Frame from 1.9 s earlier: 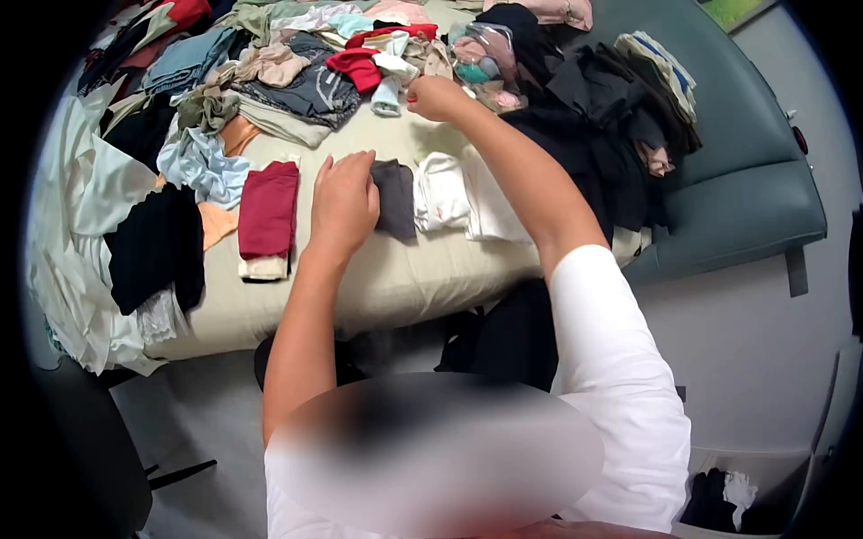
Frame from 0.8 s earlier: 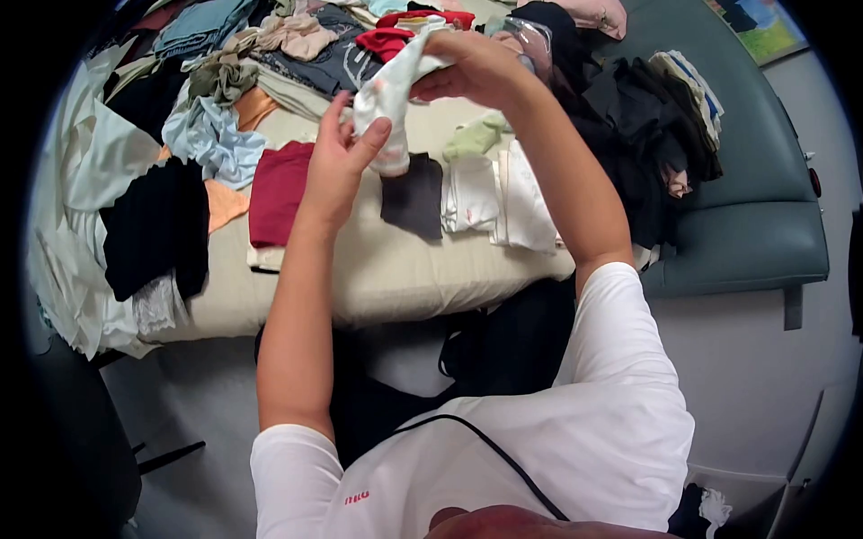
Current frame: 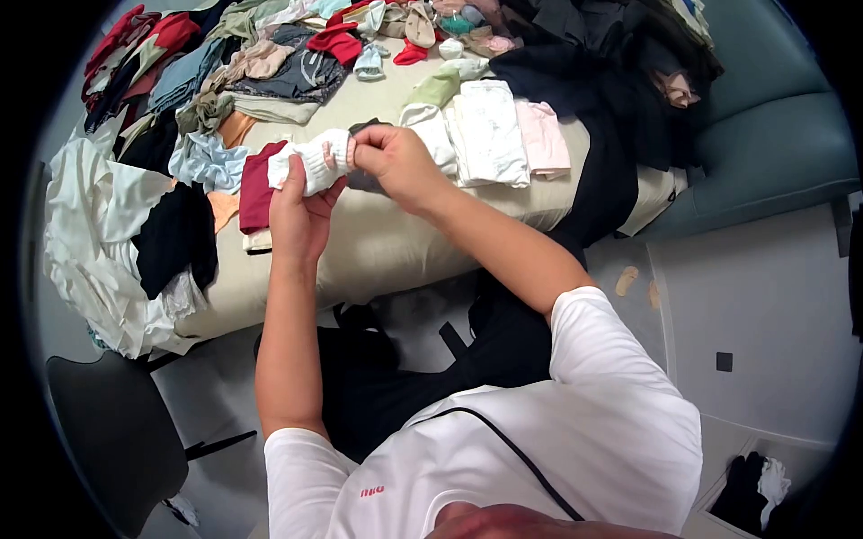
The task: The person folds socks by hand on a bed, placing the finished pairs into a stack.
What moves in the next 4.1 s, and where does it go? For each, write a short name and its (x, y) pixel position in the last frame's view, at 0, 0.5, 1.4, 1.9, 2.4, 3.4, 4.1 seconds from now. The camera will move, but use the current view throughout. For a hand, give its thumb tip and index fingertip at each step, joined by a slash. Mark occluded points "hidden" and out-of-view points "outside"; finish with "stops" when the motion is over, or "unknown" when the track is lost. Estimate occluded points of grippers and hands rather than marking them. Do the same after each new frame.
white sock with pink cuff: (313, 160) (319, 187) (411, 132) (341, 184) (325, 183) (323, 236) (343, 236)
white sock with pink cuff: hidden hidden (338, 223) (354, 244) (354, 244) (315, 228) (336, 235)
left hand: (293, 155)/(311, 143) (287, 185)/(299, 174) (322, 188)/(295, 167) (343, 184)/(350, 169) (276, 174)/(290, 165) (289, 210)/(294, 218) (318, 195)/(319, 198)
right hand: (342, 154)/(341, 158) (370, 166)/(369, 175) (429, 85)/(416, 95) (394, 111)/(368, 117) (355, 175)/(352, 167) (359, 251)/(355, 237) (394, 250)/(379, 248)

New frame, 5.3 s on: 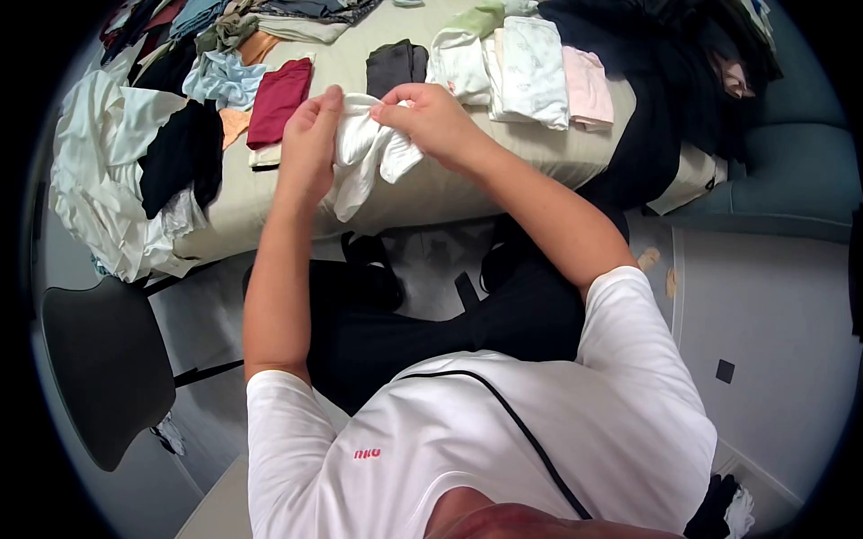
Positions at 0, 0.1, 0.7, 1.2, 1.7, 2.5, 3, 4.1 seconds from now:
white sock with pink cuff: (361, 146) (368, 161) (384, 167) (383, 152) (378, 137) (348, 142) (372, 154) (350, 129)
white sock with pink cuff: (359, 135) (349, 132) (353, 125) (371, 142) (373, 133) (348, 142) (372, 154) (350, 129)
left hand: (325, 90)/(334, 97) (338, 97)/(350, 106) (348, 180)/(330, 174) (358, 120)/(326, 122) (343, 100)/(319, 110) (295, 89)/(316, 90) (323, 85)/(331, 92) (318, 98)/(342, 90)
right hand: (374, 111)/(377, 119) (373, 114)/(377, 121) (410, 128)/(419, 128) (409, 129)/(427, 114) (416, 131)/(434, 126) (368, 136)/(389, 144) (372, 94)/(385, 109) (362, 98)/(362, 127)

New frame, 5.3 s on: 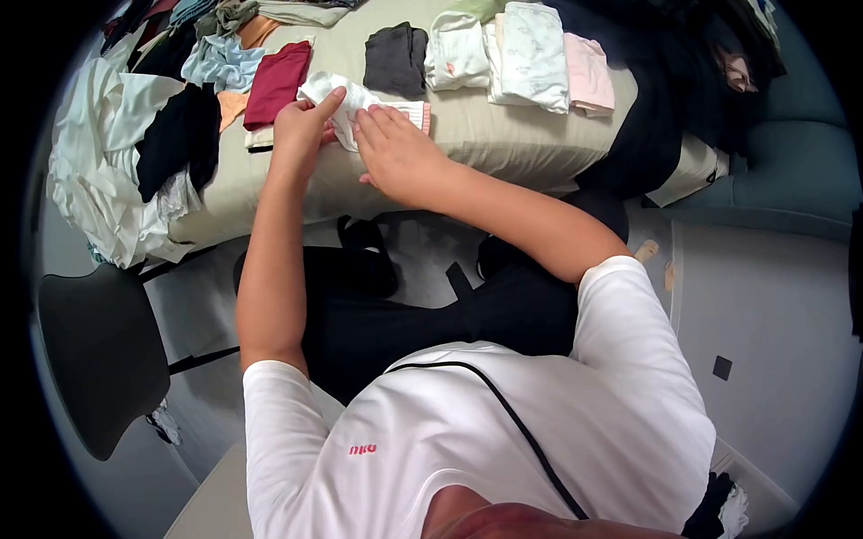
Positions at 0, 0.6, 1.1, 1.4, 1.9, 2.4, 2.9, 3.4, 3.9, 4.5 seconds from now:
white sock with pink cuff: (351, 109) (341, 106) (397, 96) (407, 109) (363, 108) (367, 107) (363, 124) (400, 81) (474, 40) (465, 37)
white sock with pink cuff: (351, 109) (341, 106) (393, 95) (403, 108) (357, 107) (366, 107) (359, 123) (390, 81) (461, 44) (456, 46)
left hand: (339, 98)/(332, 108) (323, 77)/(320, 72) (377, 114)/(380, 97) (390, 136)/(394, 118) (336, 90)/(346, 85) (372, 128)/(374, 110) (346, 119)/(340, 104) (381, 57)/(387, 44) (464, 26)/(428, 7) (451, 28)/(428, 31)
right hand: (366, 172)/(361, 126) (369, 169)/(358, 119) (387, 171)/(384, 152) (425, 161)/(426, 152) (389, 126)/(411, 104) (379, 132)/(396, 109) (375, 132)/(392, 124) (407, 96)/(412, 93) (480, 42)/(500, 14) (474, 36)/(494, 16)

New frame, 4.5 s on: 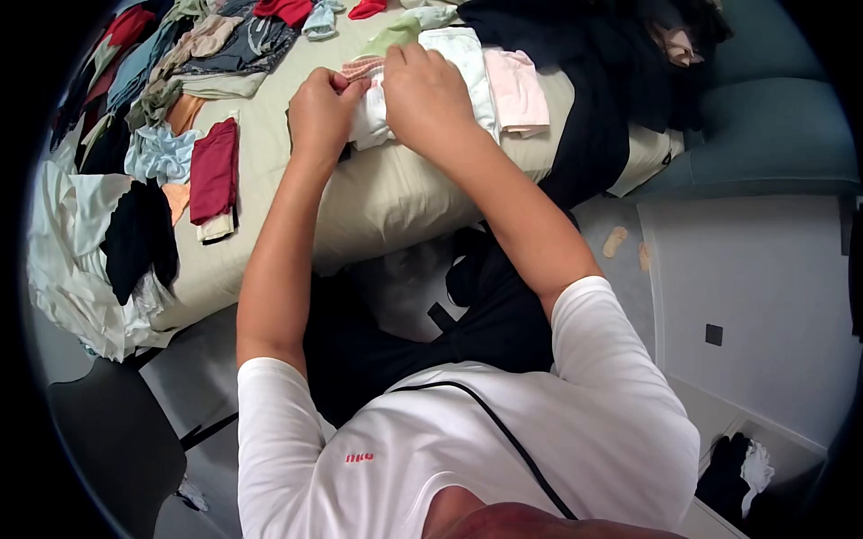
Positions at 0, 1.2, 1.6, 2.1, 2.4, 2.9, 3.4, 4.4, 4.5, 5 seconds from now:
white sock with pink cuff: (369, 102) (343, 121) (335, 108) stops
folded dark gray socks: (343, 148) (305, 126) (299, 124) (272, 128) (258, 116) (253, 106) (258, 122) stops
pair of light blue socks: (321, 20) (321, 20) (321, 20) (321, 20) (321, 20) (321, 20) (292, 5) (292, 125) (298, 122) (288, 82)
left hand: (363, 82)/(340, 90) (294, 101)/(290, 100) (296, 111)/(285, 121) (269, 111)/(237, 110) (285, 102)/(264, 87) (282, 104)/(269, 96) (260, 86)/(246, 80) (291, 145)/(302, 146) (290, 135)/(304, 134) (232, 109)/(256, 112)
right hand: (384, 90)/(402, 60) (330, 88)/(359, 48) (327, 106)/(351, 52) (322, 103)/(353, 44) (324, 88)/(354, 28) (326, 35)/(337, 18) outside/(290, 3) (313, 128)/(298, 123) (317, 124)/(303, 123) (332, 48)/(317, 55)

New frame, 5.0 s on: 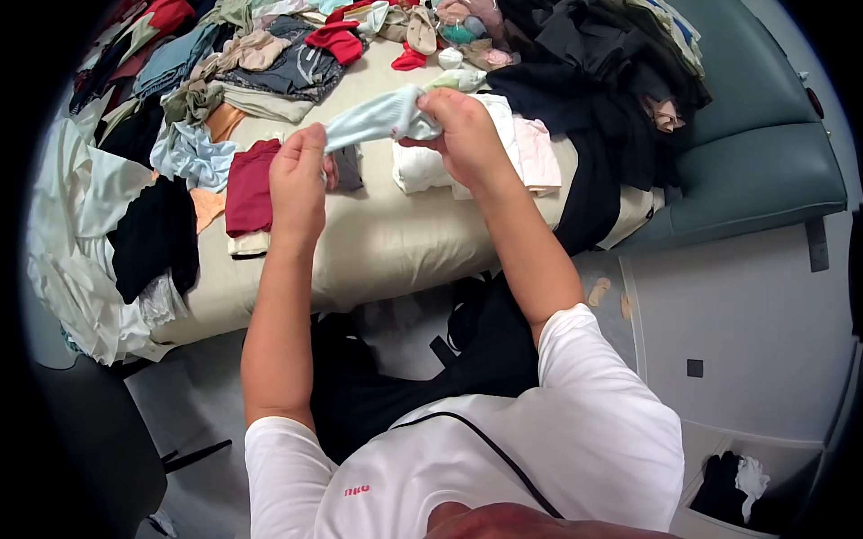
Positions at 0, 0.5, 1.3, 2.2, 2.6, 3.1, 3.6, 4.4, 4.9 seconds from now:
pair of light blue socks: (378, 119) (379, 125) (386, 154) (361, 139) (392, 188) (398, 194) (390, 199) (394, 200) (395, 206)
left hand: (315, 128)/(334, 138) (318, 154)/(324, 128) (334, 136)/(355, 137) (358, 159)/(362, 141) (381, 175)/(374, 115) (383, 175)/(388, 145) (370, 172)/(374, 152) (379, 168)/(386, 153) (383, 177)/(394, 152)
right hand: (422, 99)/(405, 101) (396, 132)/(386, 125) (408, 137)/(399, 130) (382, 170)/(378, 154) (389, 176)/(385, 133) (415, 153)/(401, 139) (405, 177)/(404, 160) (406, 164)/(406, 152) (413, 158)/(391, 136)

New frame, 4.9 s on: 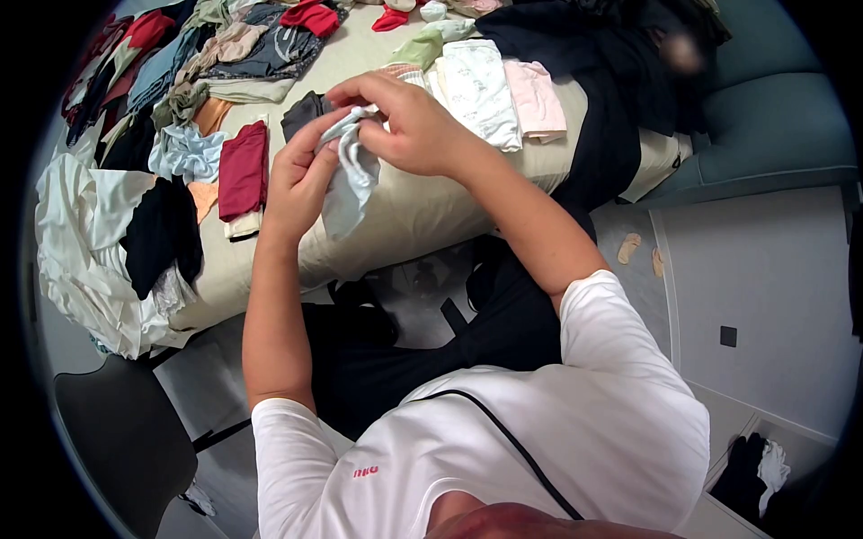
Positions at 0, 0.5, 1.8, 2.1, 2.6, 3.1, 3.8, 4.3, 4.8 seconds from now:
pair of light blue socks: (349, 168) (335, 153) (343, 163) (348, 137) (354, 96) (346, 103) (327, 115) (321, 147) (326, 160)
left hand: (340, 140)/(351, 112) (317, 131)/(320, 117) (329, 124)/(334, 119) (336, 138)/(335, 129) (304, 121)/(311, 103) (300, 120)/(295, 107) (278, 139)/(276, 117) (291, 168)/(290, 155) (306, 180)/(296, 170)
right hand: (363, 115)/(336, 96) (348, 111)/(340, 100) (348, 105)/(350, 105) (358, 96)/(355, 89) (397, 55)/(394, 48) (397, 59)/(402, 52) (371, 62)/(371, 52) (362, 115)/(348, 128) (356, 127)/(343, 138)

